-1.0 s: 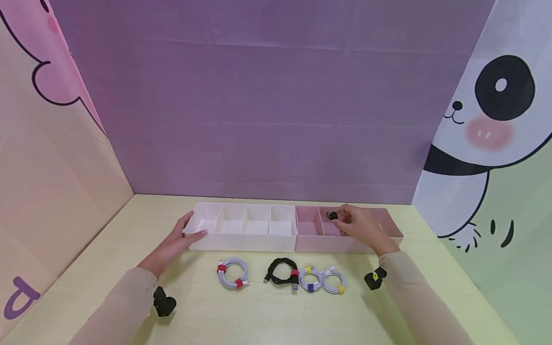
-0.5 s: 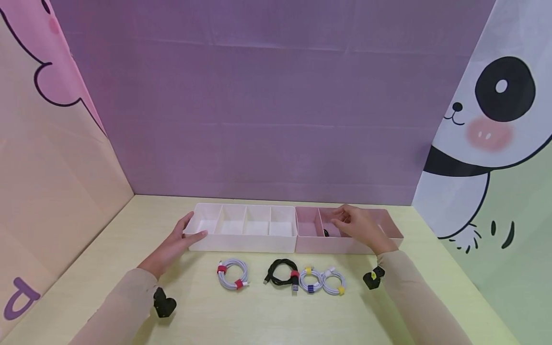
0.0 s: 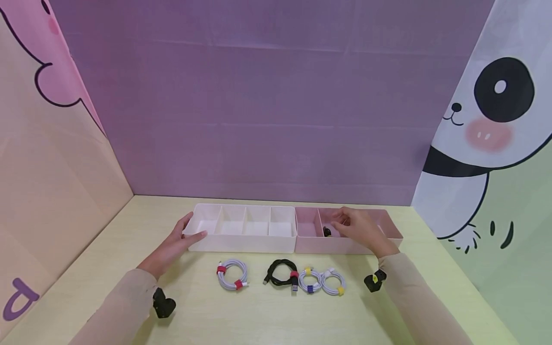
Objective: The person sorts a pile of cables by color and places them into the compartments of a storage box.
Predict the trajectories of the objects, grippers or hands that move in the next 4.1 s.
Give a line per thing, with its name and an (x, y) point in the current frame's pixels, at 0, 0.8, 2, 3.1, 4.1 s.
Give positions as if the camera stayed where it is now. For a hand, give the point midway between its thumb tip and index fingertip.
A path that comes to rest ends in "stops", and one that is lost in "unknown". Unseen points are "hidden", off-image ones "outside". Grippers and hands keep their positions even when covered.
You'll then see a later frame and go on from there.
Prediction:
right hand: (324, 221) (317, 226) (300, 239) (284, 252) (279, 261)

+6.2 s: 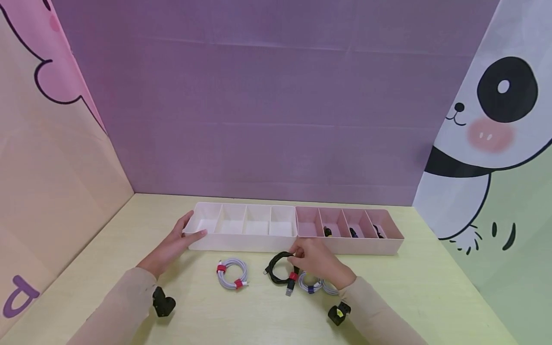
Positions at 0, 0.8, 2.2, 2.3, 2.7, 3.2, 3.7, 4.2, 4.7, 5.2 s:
black coiled cable with red tie: (282, 268) (284, 264) (293, 244) (295, 242) (301, 231) (307, 224) (311, 217) (314, 214) (315, 215) (313, 219)
right hand: (282, 256) (284, 252) (295, 234) (296, 232) (302, 224) (308, 217) (312, 212) (315, 208) (315, 209) (313, 213)

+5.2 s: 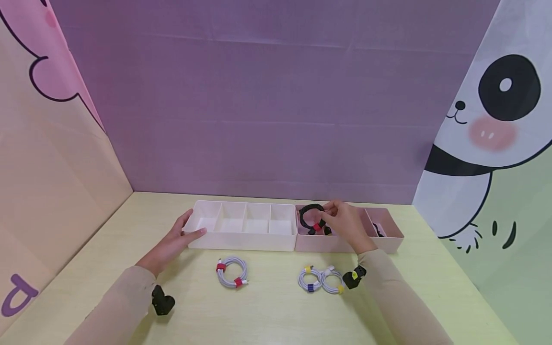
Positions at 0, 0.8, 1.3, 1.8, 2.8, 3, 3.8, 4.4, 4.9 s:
right hand: (313, 212) (311, 212) (311, 216) (313, 223) (317, 240) (317, 245) (320, 256) (327, 267) (327, 273)

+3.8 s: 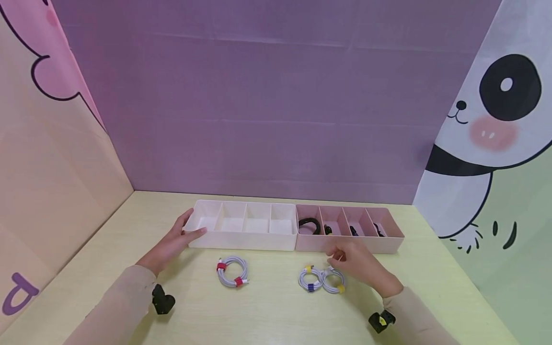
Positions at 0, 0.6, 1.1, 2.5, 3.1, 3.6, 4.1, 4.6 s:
white coiled cable with yellow tie: (333, 280) (333, 280) (333, 280) (333, 265) (326, 253) (316, 243) (306, 234) (300, 229)
right hand: (320, 256) (327, 267) (327, 272) (330, 256) (324, 246) (315, 237) (305, 229) (299, 224)

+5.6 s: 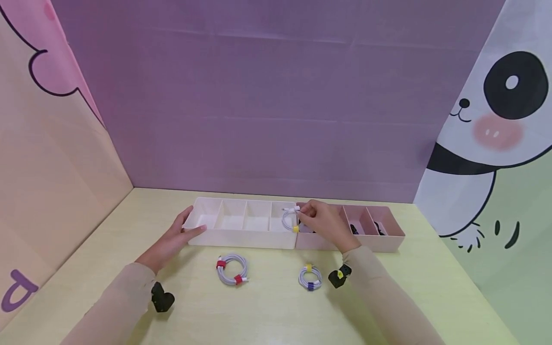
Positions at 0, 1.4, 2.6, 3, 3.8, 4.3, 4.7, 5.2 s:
right hand: (292, 215) (285, 214) (286, 216) (288, 218) (295, 234) (304, 247) (309, 254) (310, 264)

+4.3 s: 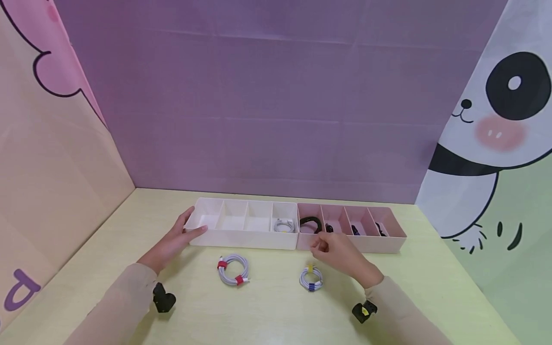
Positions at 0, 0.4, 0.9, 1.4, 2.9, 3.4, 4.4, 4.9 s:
white coiled cable with blue and yellow ties: (311, 278) (311, 278) (311, 278) (311, 278) (315, 277) (314, 272) (306, 264) (297, 251)
right hand: (305, 248) (310, 255) (311, 265) (310, 270) (311, 269) (311, 262) (304, 254) (295, 243)

